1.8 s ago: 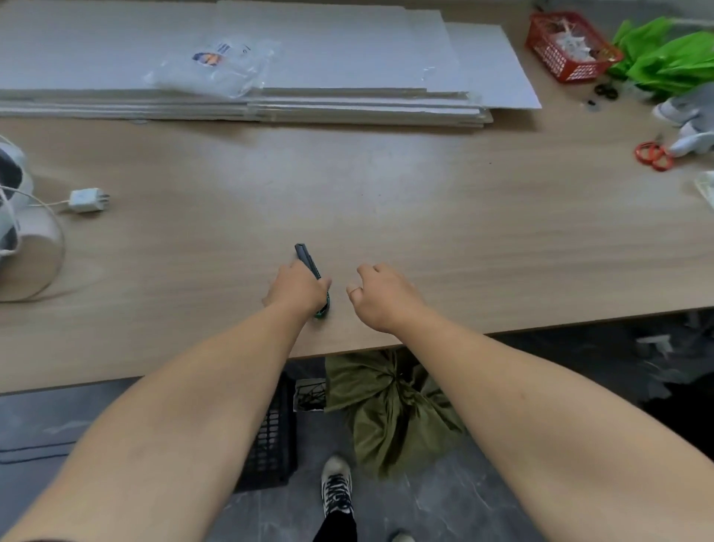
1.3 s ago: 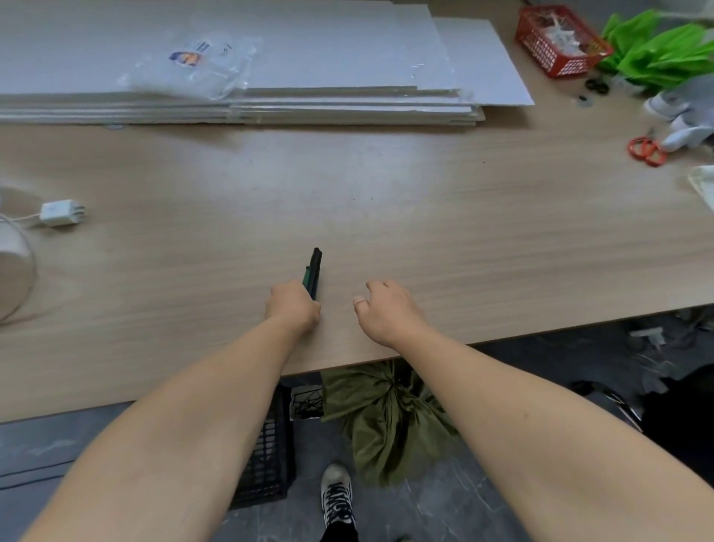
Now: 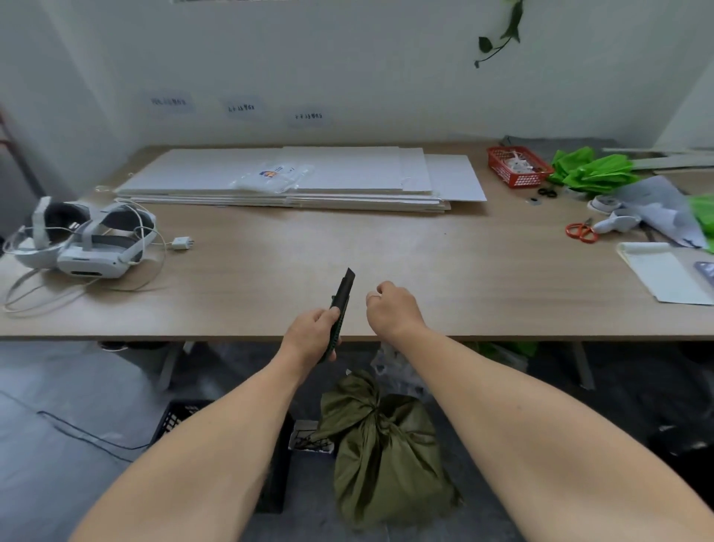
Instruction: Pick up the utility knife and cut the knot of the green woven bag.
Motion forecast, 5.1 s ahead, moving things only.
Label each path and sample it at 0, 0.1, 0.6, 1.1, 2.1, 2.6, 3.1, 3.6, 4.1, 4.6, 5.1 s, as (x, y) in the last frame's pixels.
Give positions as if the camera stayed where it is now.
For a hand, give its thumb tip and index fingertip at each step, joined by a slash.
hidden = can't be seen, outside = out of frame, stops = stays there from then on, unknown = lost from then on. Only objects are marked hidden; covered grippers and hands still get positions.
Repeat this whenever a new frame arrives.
black and green utility knife: (338, 313) (333, 316) (307, 337) (333, 413) (357, 430) (358, 420) (358, 423) (358, 434) (357, 434) (362, 434) (364, 433)
green woven bag: (387, 453) (387, 453) (387, 453) (387, 453) (375, 465) stops
left hand: (333, 309)/(340, 330) (325, 321)/(336, 331) (303, 339)/(305, 357) (330, 425)/(333, 430) (358, 433)/(358, 439) (364, 421)/(361, 407) (362, 426)/(361, 427) (359, 438)/(363, 429) (360, 438)/(360, 441) (365, 437)/(361, 439) (364, 435)/(363, 429)
right hand: (376, 291)/(379, 292) (372, 295)/(377, 294) (352, 339)/(354, 342) (378, 408)/(376, 411) (366, 423)/(366, 423) (369, 431)/(368, 417) (369, 422)/(369, 417) (381, 414)/(385, 417) (380, 413)/(383, 415) (380, 412)/(382, 412) (380, 413)/(380, 409)

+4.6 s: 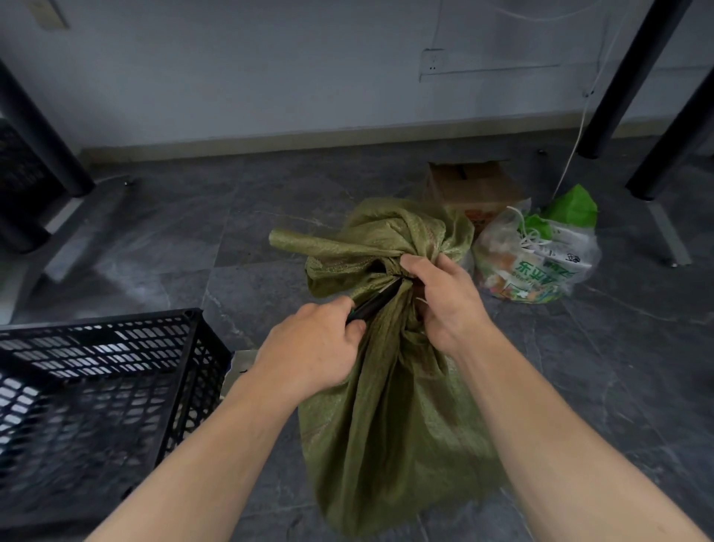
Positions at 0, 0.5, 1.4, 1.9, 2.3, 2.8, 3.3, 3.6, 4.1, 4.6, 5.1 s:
black and green utility knife: (359, 312) (361, 310) (370, 306) (355, 309) (345, 298) (364, 296) (331, 265) (333, 280) (328, 297) (181, 303) (168, 327)
green woven bag: (393, 380) (390, 382) (393, 380) (387, 376) (382, 371) (388, 381) (376, 375) (382, 373) (383, 360) stops
black zip tie: (405, 277) (405, 277) (405, 277) (405, 277) (405, 277) (405, 277) (392, 261) (393, 244) (381, 213) (240, 311) hidden
left hand: (366, 317)/(356, 325) (365, 312)/(360, 304) (379, 304)/(371, 329) (377, 304)/(370, 317) (357, 314)/(346, 301) (373, 308)/(356, 294) (341, 280)/(322, 269) (358, 291)/(346, 293) (354, 298)/(351, 305) (222, 297)/(217, 309) (206, 330)/(199, 339)
right hand: (398, 260)/(402, 259) (397, 269)/(393, 271) (410, 277)/(401, 267) (403, 254)/(390, 257) (386, 266)/(387, 264) (398, 274)/(392, 267) (385, 261)/(381, 252) (400, 253)/(399, 249) (405, 214)/(402, 219) (279, 301)/(265, 301) (255, 348)/(249, 346)

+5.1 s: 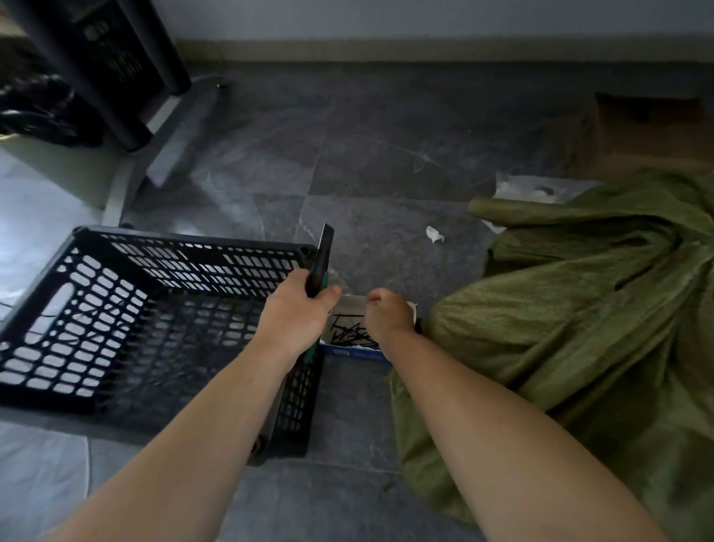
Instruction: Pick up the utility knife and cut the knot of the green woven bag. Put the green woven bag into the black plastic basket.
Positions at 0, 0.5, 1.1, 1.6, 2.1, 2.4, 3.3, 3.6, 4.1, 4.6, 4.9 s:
black and green utility knife: (316, 279) (342, 273) (468, 230) (452, 289) (388, 370) (365, 419) (363, 411) stops
green woven bag: (580, 352) (580, 352) (580, 352) (580, 352) (580, 352) (580, 352) (580, 352) (582, 406) (639, 377) hidden hidden
left hand: (337, 281)/(329, 290) (354, 272)/(354, 251) (488, 234)/(516, 196) (462, 338)/(490, 216) (389, 389)/(382, 368) (357, 424)/(351, 414) (417, 313)/(418, 309) (574, 301)/(543, 259) (464, 203)/(440, 217) unknown
right hand: (373, 305)/(363, 299) (378, 268)/(365, 270) (494, 198)/(485, 199) (475, 238)/(453, 256) (448, 262)/(446, 244) (412, 296)/(406, 284) (503, 241)/(492, 219) (702, 272)/outside outside unknown

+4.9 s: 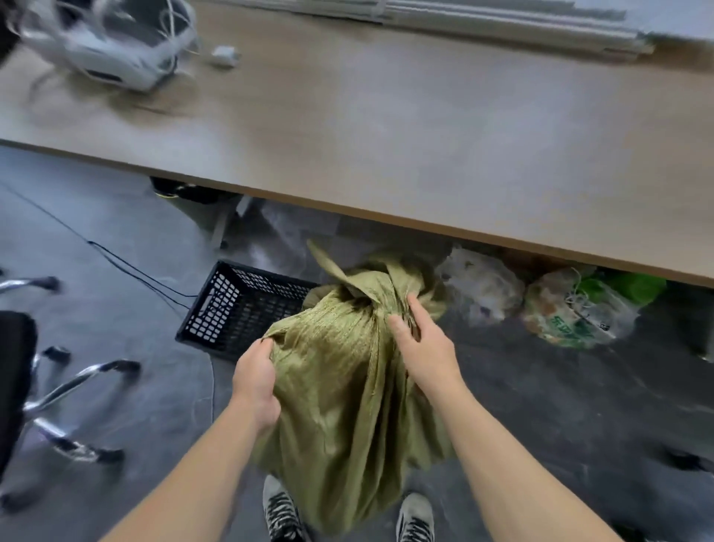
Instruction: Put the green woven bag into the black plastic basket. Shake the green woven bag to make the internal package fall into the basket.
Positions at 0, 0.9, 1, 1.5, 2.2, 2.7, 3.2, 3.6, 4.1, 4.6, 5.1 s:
green woven bag: (351, 391) (167, 347) (177, 344) (195, 343) (179, 348) (190, 329) (212, 314) (210, 311) (206, 316) (213, 310) (203, 313)
left hand: (274, 341)/(286, 340) (92, 362)/(105, 352) (100, 387)/(112, 371) (130, 363)/(132, 368) (134, 317)/(135, 316) (167, 297)/(174, 303) (186, 265)/(184, 285) (171, 299)/(171, 286) (157, 303)/(154, 315) (160, 314)/(151, 308) (135, 289)/(135, 302)
right hand: (392, 313)/(411, 289) (194, 324)/(184, 325) (201, 321)/(196, 321) (208, 295)/(210, 298) (221, 295)/(238, 304) (221, 284)/(240, 279) (258, 310)/(285, 312) (261, 325)/(269, 332) (267, 299)/(275, 309) (261, 291)/(276, 306) (274, 303)/(273, 301)

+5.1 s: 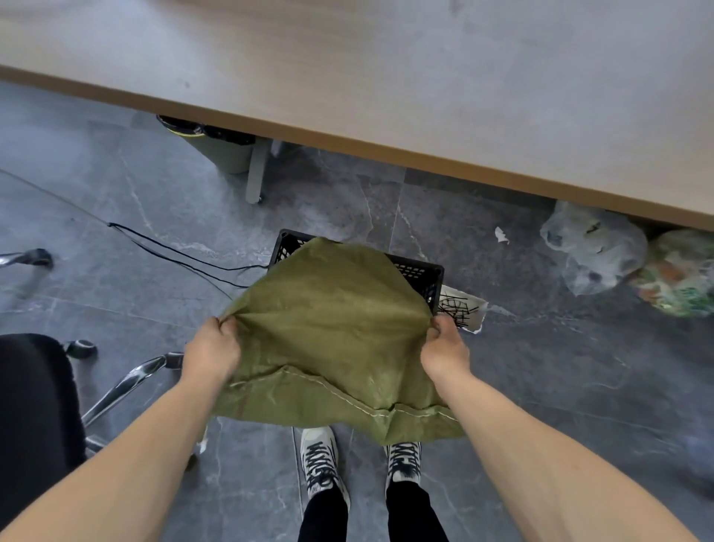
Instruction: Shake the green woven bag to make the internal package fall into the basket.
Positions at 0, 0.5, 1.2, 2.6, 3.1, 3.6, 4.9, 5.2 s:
green woven bag: (332, 344) (332, 338) (335, 343) (332, 335) (331, 328) (329, 328) (322, 321) (326, 325)
left hand: (228, 318)/(226, 332) (209, 289)/(221, 304) (204, 284)/(218, 310) (211, 286)/(228, 313) (209, 276)/(215, 312) (199, 270)/(196, 311) (164, 266)/(165, 314) (171, 264)/(169, 310)
right hand: (439, 327)/(428, 321) (445, 303)/(438, 301) (457, 300)/(445, 296) (442, 297)/(428, 303) (452, 287)/(438, 285) (449, 276)/(435, 272) (460, 262)/(444, 266) (459, 267)/(441, 255)

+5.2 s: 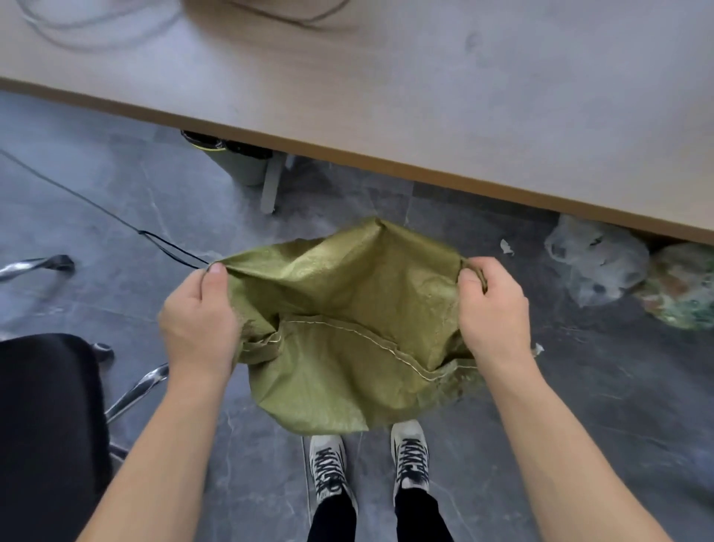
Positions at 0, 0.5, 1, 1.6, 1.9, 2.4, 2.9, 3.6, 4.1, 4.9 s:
green woven bag: (351, 324) (344, 336) (341, 346) (342, 347) (333, 345) (335, 325) (334, 303) (352, 310) (361, 309) (370, 346)
left hand: (215, 266)/(213, 308) (188, 263)/(198, 247) (146, 258)/(173, 249) (121, 247)/(154, 245) (153, 256)/(181, 261) (105, 216)/(140, 217) (84, 185)/(125, 189) outside/(13, 138) (33, 144)/(82, 154) unknown
right hand: (472, 273)/(456, 262) (466, 276)/(465, 247) (490, 274)/(466, 267) (512, 264)/(485, 259) (489, 271)/(462, 264) (521, 235)/(497, 229) (518, 223)/(491, 217) (631, 194)/(601, 187) (597, 206)/(565, 198) outside

